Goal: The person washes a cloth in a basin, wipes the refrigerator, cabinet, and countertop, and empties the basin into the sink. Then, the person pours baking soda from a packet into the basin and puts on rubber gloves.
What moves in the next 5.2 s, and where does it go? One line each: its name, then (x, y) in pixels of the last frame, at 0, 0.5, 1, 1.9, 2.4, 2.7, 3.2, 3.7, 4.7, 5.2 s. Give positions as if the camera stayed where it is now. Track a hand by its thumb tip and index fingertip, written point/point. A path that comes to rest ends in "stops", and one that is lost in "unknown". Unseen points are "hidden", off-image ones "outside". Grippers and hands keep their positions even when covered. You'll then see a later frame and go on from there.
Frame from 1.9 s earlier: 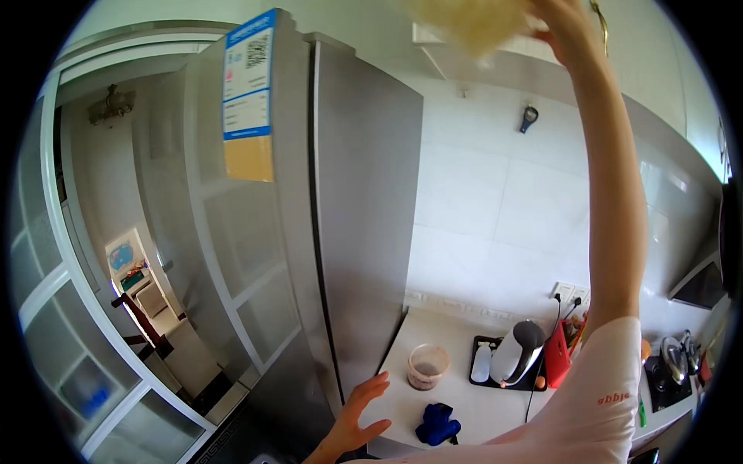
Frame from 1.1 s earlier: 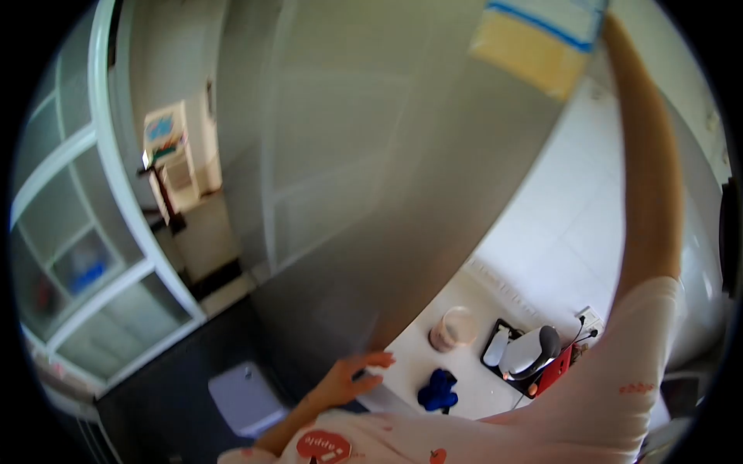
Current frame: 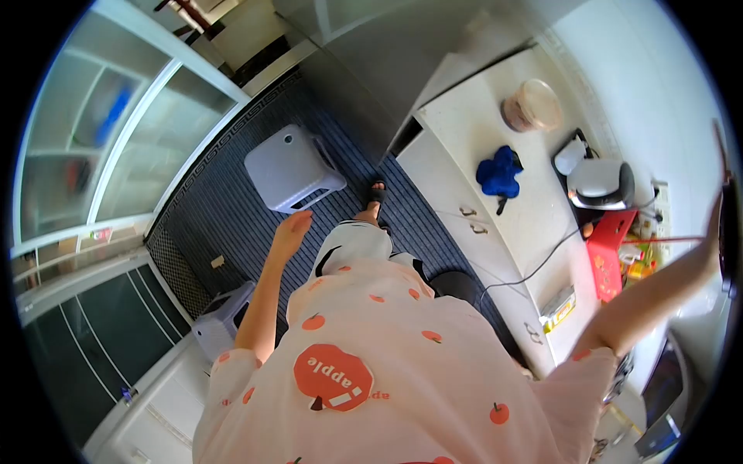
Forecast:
blue cloth: (499, 174) (498, 168) (437, 113) (334, 354) (354, 413) (389, 434) (433, 437) (471, 432) outside outside
large steel basin: hidden hidden hidden (296, 438) (296, 438) (296, 438) (295, 436) (316, 449) outside outside
left hand: (307, 222)/(308, 215) (323, 231)/(324, 220) (321, 190)/(326, 182) (425, 248)/(431, 245) (399, 422)/(403, 411) (392, 452)/(385, 448) (432, 451)/(430, 448) (468, 445)/(465, 441) outside outside

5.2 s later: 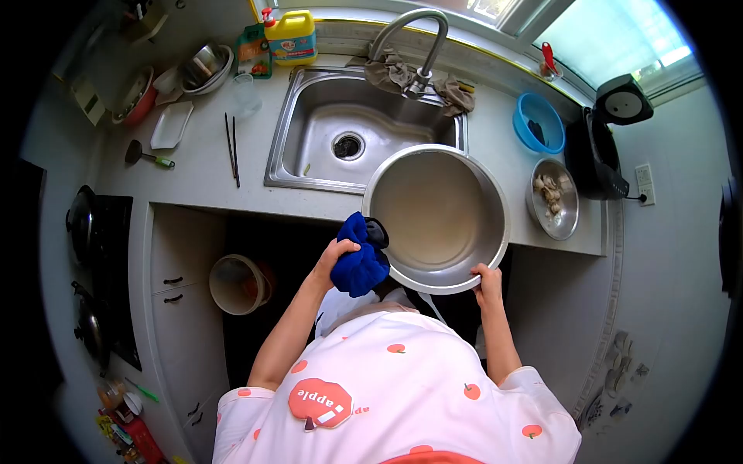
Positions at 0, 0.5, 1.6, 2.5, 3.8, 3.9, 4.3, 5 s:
blue cloth: (361, 255) (342, 207) (321, 171) (335, 185) (244, 197) (217, 193) (172, 155) (175, 155)
large steel basin: (435, 219) (413, 176) (401, 172) (391, 117) (340, 147) (322, 146) (276, 157) (266, 150)
pair of dark chopsticks: (232, 150) (232, 150) (232, 150) (232, 150) (232, 150) (232, 150) (232, 150) (213, 134)
left hand: (357, 245)/(369, 239) (335, 186)/(350, 189) (315, 148)/(330, 154) (332, 160)/(342, 165) (231, 167)/(241, 173) (199, 167)/(210, 169) (194, 140)/(187, 138) (211, 143)/(216, 136)
right hand: (474, 268)/(476, 265) (461, 209)/(464, 210) (448, 210)/(452, 211) (430, 101)/(440, 101) (396, 168)/(399, 155) (379, 163)/(381, 151) (323, 175)/(327, 160) (300, 177)/(309, 165)

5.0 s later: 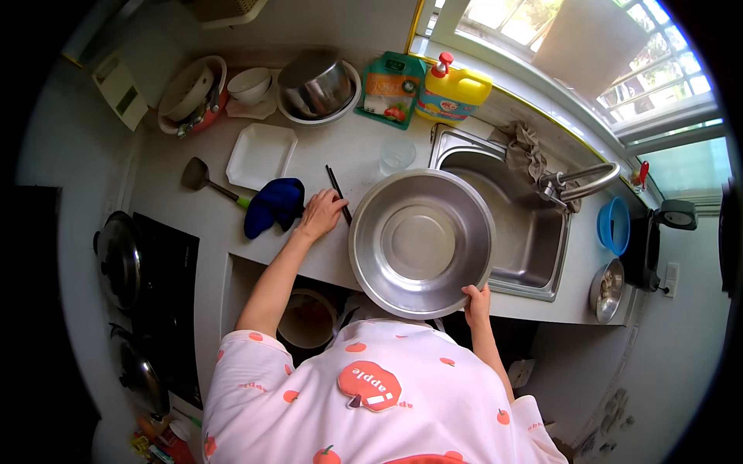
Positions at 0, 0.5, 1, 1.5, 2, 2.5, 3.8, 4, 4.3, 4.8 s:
yellow detergent pump bottle: (454, 94) (454, 94) (454, 94) (449, 93) (495, 118) (529, 263) (495, 299) (490, 299) (490, 295) (495, 289)
clear plastic cup: (397, 157) (397, 151) (353, 140) (342, 138) stops
left hand: (339, 209)/(346, 202) (402, 166)/(392, 127) (361, 146)/(345, 114) (377, 139)/(371, 112) (447, 214)/(456, 198) (542, 303)/(549, 267) (492, 332)/(484, 325) (485, 333)/(476, 326) (489, 332)/(477, 326) (488, 326)/(475, 319)
right hand: (465, 289)/(468, 274) (458, 278)/(464, 267) (495, 128)/(487, 122) (468, 77)/(466, 66) (512, 115)/(516, 109) (552, 260)/(557, 252) (529, 272)/(521, 244) (533, 266)/(512, 249) (546, 276)/(521, 245) (550, 264)/(531, 237)

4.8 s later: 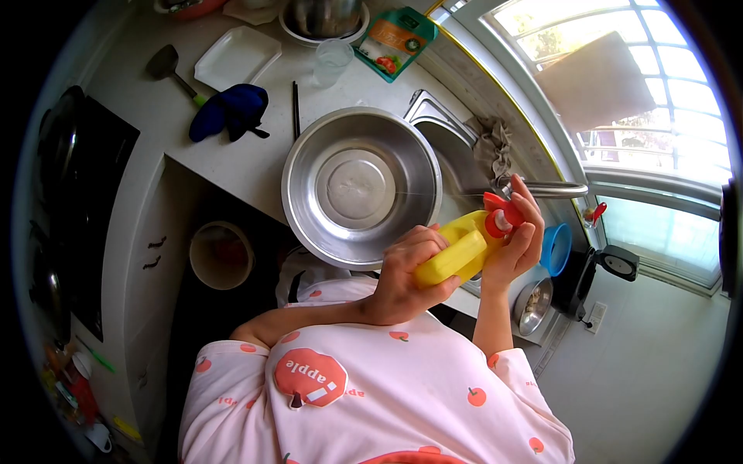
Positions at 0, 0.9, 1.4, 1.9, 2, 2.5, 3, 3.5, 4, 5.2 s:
yellow detergent pump bottle: (457, 248) (497, 108) (471, 84) stops
green and orange baking soda packet: (395, 44) (395, 44) (395, 44) (393, 42) (393, 44) (400, 34) (459, 190) (429, 239) (431, 233) (420, 221)
left hand: (454, 280)/(441, 268) (527, 185)/(543, 149) (285, 175)/(294, 161) (257, 158)/(262, 144) (255, 160)/(261, 145) (280, 179)/(289, 166) (420, 211)/(418, 197) (409, 258)/(424, 277) (412, 250)/(429, 265) (406, 244)/(422, 253)
right hand: (535, 226)/(516, 196) (542, 113)/(543, 114) (510, 79)/(515, 69) (397, 54)/(412, 58) (399, 57)/(414, 62) (409, 51)/(411, 53) (502, 212)/(507, 208) (461, 240)/(464, 238) (457, 230)/(463, 230) (447, 223)/(454, 222)

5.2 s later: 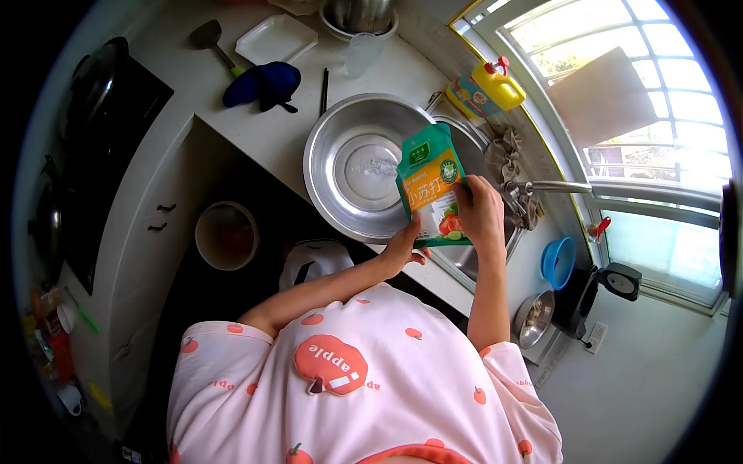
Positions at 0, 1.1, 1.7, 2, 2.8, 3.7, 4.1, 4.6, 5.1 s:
green and orange baking soda packet: (433, 188) (446, 204) (445, 205) (451, 205) (451, 208) (456, 204) (471, 222) (451, 120) (432, 38)
left hand: (417, 214)/(431, 230) (422, 227)/(427, 241) (424, 228)/(427, 241) (425, 228)/(430, 239) (428, 233)/(428, 245) (427, 222)/(424, 234) (425, 203)/(426, 185) (354, 148)/(351, 127) (313, 146)/(315, 138)
right hand: (459, 187)/(464, 188) (473, 214)/(477, 215) (478, 217)/(482, 218) (480, 218)/(482, 220) (477, 219)/(479, 220) (480, 213)/(480, 213) (480, 238)/(481, 230) (480, 122)/(477, 117) (455, 57)/(471, 61)

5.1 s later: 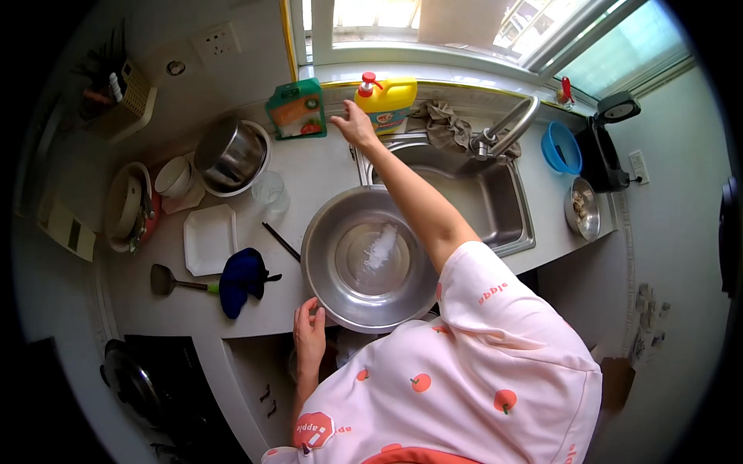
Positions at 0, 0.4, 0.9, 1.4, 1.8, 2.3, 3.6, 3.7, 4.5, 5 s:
left hand: (321, 310)/(315, 300) (345, 296)/(344, 288) (458, 294)/(454, 285) (467, 316)/(462, 306) (403, 309)/(398, 299) (397, 259)/(397, 249) (552, 430)/(553, 429) (553, 440)/(553, 439) outside outside
right hand: (331, 117)/(344, 101) (430, 217)/(427, 205) (513, 270)/(513, 261) (518, 264)/(516, 256) (501, 269)/(499, 259) (509, 302)/(512, 293) outside outside outside outside

